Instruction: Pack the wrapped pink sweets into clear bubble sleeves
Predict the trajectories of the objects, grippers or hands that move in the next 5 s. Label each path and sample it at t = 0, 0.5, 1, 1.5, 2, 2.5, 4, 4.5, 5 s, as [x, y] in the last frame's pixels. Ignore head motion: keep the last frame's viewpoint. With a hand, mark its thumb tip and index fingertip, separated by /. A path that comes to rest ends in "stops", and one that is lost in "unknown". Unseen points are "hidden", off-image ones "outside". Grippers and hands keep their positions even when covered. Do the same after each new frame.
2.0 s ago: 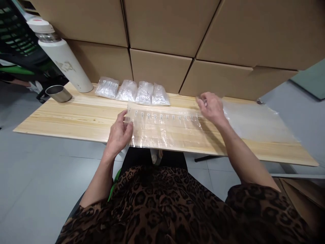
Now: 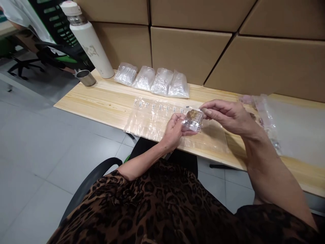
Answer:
clear bubble sleeve: [172, 125] [172, 125] [172, 125] [172, 125] [172, 125] [172, 125] [168, 120] [165, 122] [172, 120]
wrapped pink sweet: [191, 124] [194, 123] [189, 115] [187, 117] [187, 118] [188, 117] [154, 114] hidden hidden
wrapped brown sweet: [193, 117] [194, 115] [188, 111] [186, 114] [185, 114] [187, 114] [151, 109] hidden hidden
left hand: [187, 113]/[185, 118] [195, 117]/[190, 112] [191, 120]/[183, 110] [181, 115]/[180, 109] [183, 120]/[179, 111] [182, 121]/[181, 110] [135, 106]/[131, 108] [151, 108]/[154, 112] [150, 108]/[149, 99]
right hand: [203, 111]/[201, 110] [205, 105]/[202, 100] [188, 119]/[187, 113] [186, 118]/[184, 118] [187, 118]/[180, 119] [184, 122]/[184, 113] [147, 106]/[152, 108] unknown

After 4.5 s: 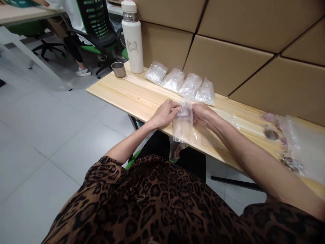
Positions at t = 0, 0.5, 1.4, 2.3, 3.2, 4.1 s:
clear bubble sleeve: [187, 123] [192, 123] [204, 128] [207, 127] [223, 137] [204, 79]
left hand: [181, 107]/[182, 112] [178, 107]/[177, 99] [207, 114]/[208, 112] [216, 101]/[218, 110] [217, 147]/[227, 143] [202, 74]/[199, 70]

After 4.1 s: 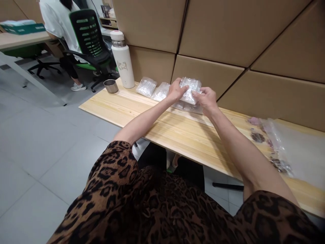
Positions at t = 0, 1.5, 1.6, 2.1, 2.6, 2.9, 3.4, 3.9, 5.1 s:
clear bubble sleeve: hidden outside outside outside [275, 139] [211, 146] [205, 144] stops
wrapped brown sweet: [257, 137] [257, 137] [257, 137] [257, 137] [257, 137] [257, 137] [257, 135] [244, 128] [211, 133]
left hand: [188, 86]/[185, 83] [199, 92]/[195, 87] [204, 94]/[199, 87] [219, 119]/[220, 108] [238, 137]/[232, 129] [189, 127]/[191, 120] [183, 119]/[181, 99] [227, 144]/[221, 128] [213, 129]/[211, 129]
right hand: [190, 92]/[196, 90] [275, 146]/[281, 148] [281, 147]/[278, 149] [293, 146]/[300, 152] [242, 144]/[239, 150] [221, 138]/[214, 141] [259, 140]/[253, 136] [249, 131]/[246, 126] [251, 119]/[252, 121]

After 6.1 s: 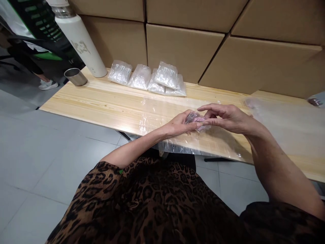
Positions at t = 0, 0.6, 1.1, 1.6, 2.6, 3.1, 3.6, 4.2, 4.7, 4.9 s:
clear bubble sleeve: [189, 129] [189, 129] [189, 129] [189, 129] [189, 129] [189, 129] [189, 129] [180, 128] [183, 132] [187, 131]
wrapped brown sweet: [191, 119] [195, 123] [192, 121] [182, 132] [188, 142] [204, 128] [205, 127] [189, 112] [172, 112] [172, 112]
wrapped pink sweet: [201, 122] [202, 128] [197, 123] [188, 136] [192, 148] [205, 128] [207, 126] [190, 111] [174, 111] [173, 111]
left hand: [206, 123]/[200, 119] [205, 132]/[202, 110] [203, 121]/[194, 120] [191, 136]/[187, 134] [194, 148]/[191, 140] [182, 141]/[180, 122] [164, 131]/[160, 116] [145, 121]/[141, 125] [149, 115]/[145, 120] [150, 110]/[151, 110]
right hand: [202, 122]/[196, 114] [200, 129]/[195, 109] [202, 124]/[204, 114] [196, 138]/[207, 135] [194, 153]/[191, 142] [204, 130]/[205, 130] [206, 128]/[208, 129] [185, 109]/[190, 114] [169, 106]/[175, 113] [166, 105]/[175, 110]

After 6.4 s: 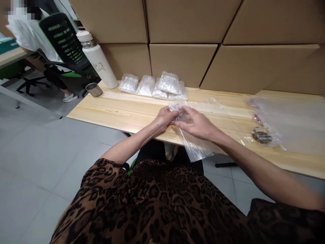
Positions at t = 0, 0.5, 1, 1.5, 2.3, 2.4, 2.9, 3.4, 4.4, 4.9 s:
clear bubble sleeve: [193, 134] [201, 126] [202, 129] [201, 127] [192, 105] [205, 139] [193, 115] [189, 106] [197, 91] [197, 93]
left hand: [180, 112]/[179, 111] [188, 109]/[185, 109] [194, 109]/[194, 109] [194, 109]/[193, 107] [192, 114]/[195, 105] [194, 135]/[206, 128] [192, 116]/[191, 112] [196, 99]/[185, 102] [190, 94]/[193, 88] [191, 101]/[193, 92]
right hand: [178, 119]/[178, 107] [189, 114]/[187, 104] [193, 112]/[195, 103] [204, 113]/[207, 108] [214, 110]/[187, 122] [215, 106]/[189, 117] [191, 119]/[191, 117] [199, 105]/[193, 106] [198, 88]/[206, 89] [197, 91]/[202, 93]

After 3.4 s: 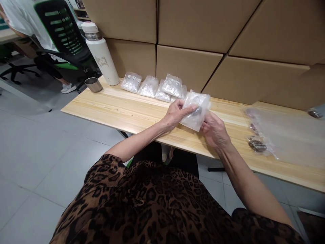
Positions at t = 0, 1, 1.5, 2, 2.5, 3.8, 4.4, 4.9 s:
clear bubble sleeve: [194, 110] [199, 96] [199, 98] [189, 74] [145, 89] [145, 82] stops
clear bubble sleeve: hidden hidden hidden hidden hidden [305, 136] [310, 134] [266, 136]
left hand: [201, 104]/[189, 106] [192, 99]/[195, 93] [192, 106]/[195, 97] [184, 75]/[186, 63] [147, 85]/[149, 79] [158, 86]/[158, 76] [197, 121]/[201, 110] [236, 123]/[227, 128]
right hand: [204, 111]/[197, 111] [200, 94]/[207, 95] [198, 96]/[202, 98] [191, 76]/[198, 77] [145, 86]/[147, 83] [271, 152]/[284, 145] [304, 149]/[300, 152] [237, 132]/[231, 133]

